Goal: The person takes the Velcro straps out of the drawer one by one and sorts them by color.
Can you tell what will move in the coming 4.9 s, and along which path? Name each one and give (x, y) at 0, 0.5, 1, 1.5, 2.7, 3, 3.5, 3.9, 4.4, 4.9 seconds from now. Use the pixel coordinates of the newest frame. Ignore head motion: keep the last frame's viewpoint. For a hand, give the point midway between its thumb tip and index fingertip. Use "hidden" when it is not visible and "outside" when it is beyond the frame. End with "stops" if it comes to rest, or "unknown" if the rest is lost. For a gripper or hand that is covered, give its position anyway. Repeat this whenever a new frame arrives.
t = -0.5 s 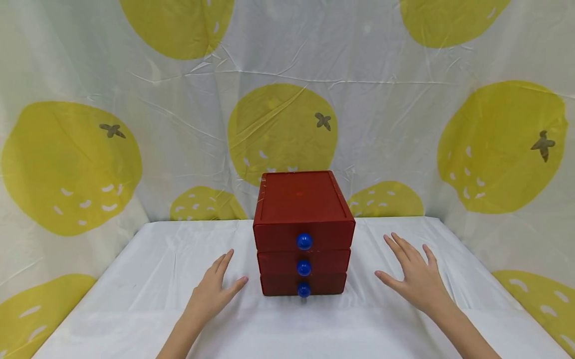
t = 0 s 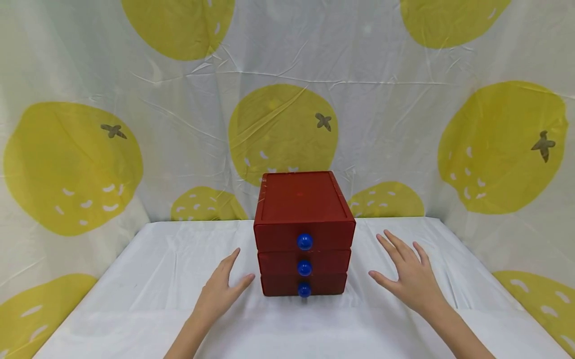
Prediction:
left hand: (251, 263) (258, 261) (262, 259) (266, 255) (272, 250) (273, 249) (273, 250) stops
right hand: (381, 254) (376, 253) (370, 253) (360, 251) (333, 244) (324, 246) (314, 249) (310, 251) stops

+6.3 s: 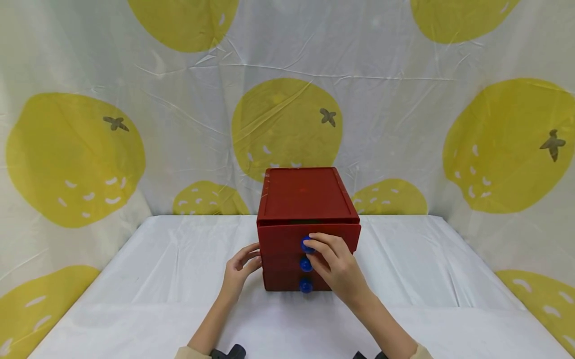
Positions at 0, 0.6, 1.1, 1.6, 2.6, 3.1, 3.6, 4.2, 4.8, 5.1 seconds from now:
red drawer with blue knob: (309, 239) (310, 247) (312, 253) (313, 260) (315, 266) stops
right hand: (313, 251) (315, 260) (317, 269) (318, 279) (320, 292) (325, 293) (331, 270) (324, 240) (316, 236) (311, 244)

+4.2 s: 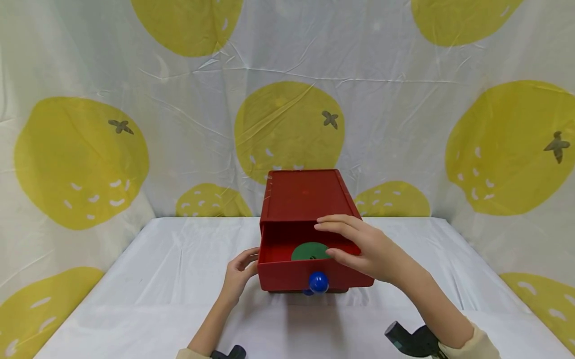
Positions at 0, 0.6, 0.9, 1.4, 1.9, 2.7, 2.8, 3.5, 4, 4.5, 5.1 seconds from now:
green Velcro strap roll: (313, 253) (313, 253) (313, 253) (313, 253) (311, 254) (312, 250) (311, 249) (323, 245) (334, 241) (344, 232) (361, 230)
right hand: (327, 242) (319, 238) (314, 245) (313, 261) (313, 261) (314, 254) (315, 252) (328, 243) (341, 240) (354, 229) (373, 233)

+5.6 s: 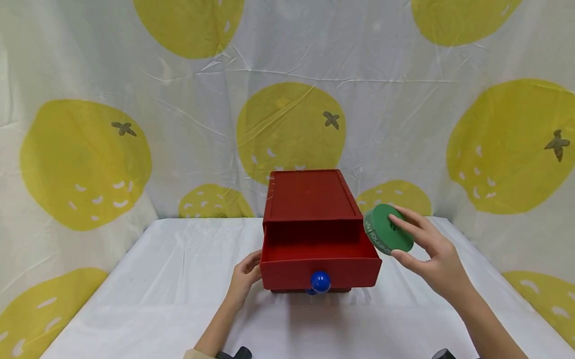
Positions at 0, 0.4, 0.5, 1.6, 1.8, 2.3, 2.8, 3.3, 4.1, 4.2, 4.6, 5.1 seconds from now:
green Velcro strap roll: (389, 229) (402, 236) (405, 237) (430, 242) (433, 244) (439, 251) (440, 260) (438, 267) (437, 272) stops
right hand: (400, 236) (412, 244) (415, 245) (434, 250) (435, 251) (443, 256) (443, 262) (442, 269) (439, 273) (439, 273) (437, 277) (435, 281)

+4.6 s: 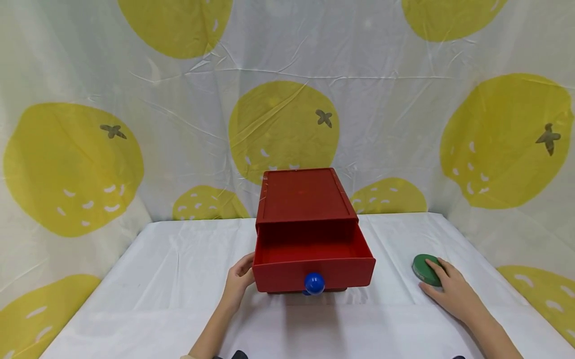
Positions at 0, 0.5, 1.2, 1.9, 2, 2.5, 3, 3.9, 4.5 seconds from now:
right hand: (432, 274) (430, 278) (409, 267) (393, 264) (393, 265) (380, 284) (366, 300) (359, 298) (354, 283)

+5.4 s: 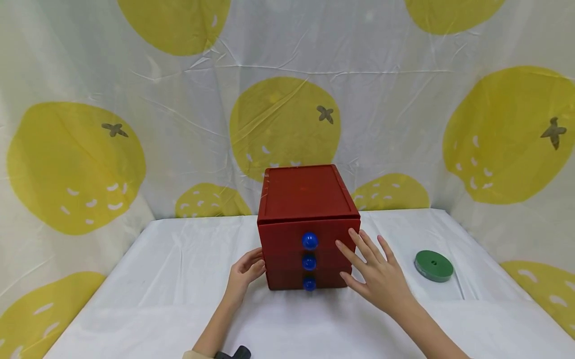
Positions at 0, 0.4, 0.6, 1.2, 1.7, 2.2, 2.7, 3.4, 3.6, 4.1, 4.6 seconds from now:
right hand: (347, 259) (346, 255) (346, 255) (332, 266) (308, 272) (302, 274) (306, 276) (310, 279) (311, 282) (310, 287) (310, 297)

